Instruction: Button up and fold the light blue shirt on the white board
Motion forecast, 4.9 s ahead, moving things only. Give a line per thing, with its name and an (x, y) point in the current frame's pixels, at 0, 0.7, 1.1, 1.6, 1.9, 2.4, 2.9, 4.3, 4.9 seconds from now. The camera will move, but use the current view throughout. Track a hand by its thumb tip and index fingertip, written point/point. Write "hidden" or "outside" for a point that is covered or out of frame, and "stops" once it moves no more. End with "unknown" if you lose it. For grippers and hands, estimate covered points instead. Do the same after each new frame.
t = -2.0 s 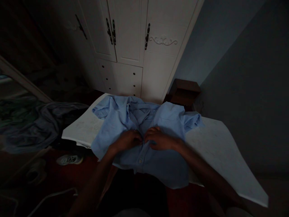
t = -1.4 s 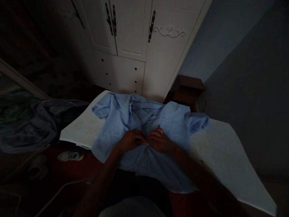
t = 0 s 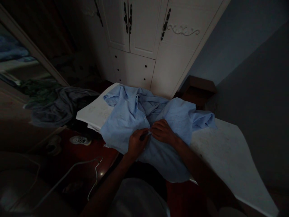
left hand: (148, 136)/(148, 130) (150, 134)/(149, 131) (149, 135)/(150, 131) (148, 135)/(149, 133) (148, 135)/(149, 133) (148, 135)/(148, 133) (148, 133)/(147, 130) (149, 143)/(145, 127) (141, 116)/(151, 110)
right hand: (151, 133)/(149, 133) (150, 132)/(149, 133) (150, 133)/(149, 133) (151, 132)/(149, 132) (152, 131)/(151, 127) (150, 135)/(150, 137) (150, 133)/(150, 136) (166, 148)/(169, 134) (166, 127)/(162, 117)

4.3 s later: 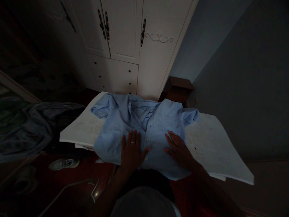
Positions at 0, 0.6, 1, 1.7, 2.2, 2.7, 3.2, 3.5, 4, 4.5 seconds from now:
left hand: (149, 149)/(142, 134) (136, 123)/(145, 116) (142, 118)/(144, 121) (140, 123)/(144, 124) (147, 123)/(149, 123) (144, 126)/(147, 127) (147, 127)/(149, 127) stops
right hand: (165, 149)/(165, 135) (163, 129)/(157, 121) (154, 124)/(147, 122) (158, 123)/(155, 124) (154, 128)/(149, 127) (151, 127)/(149, 128) (151, 127)/(150, 128) (151, 127)/(150, 129) (151, 127)/(148, 128) (149, 128)/(149, 126)

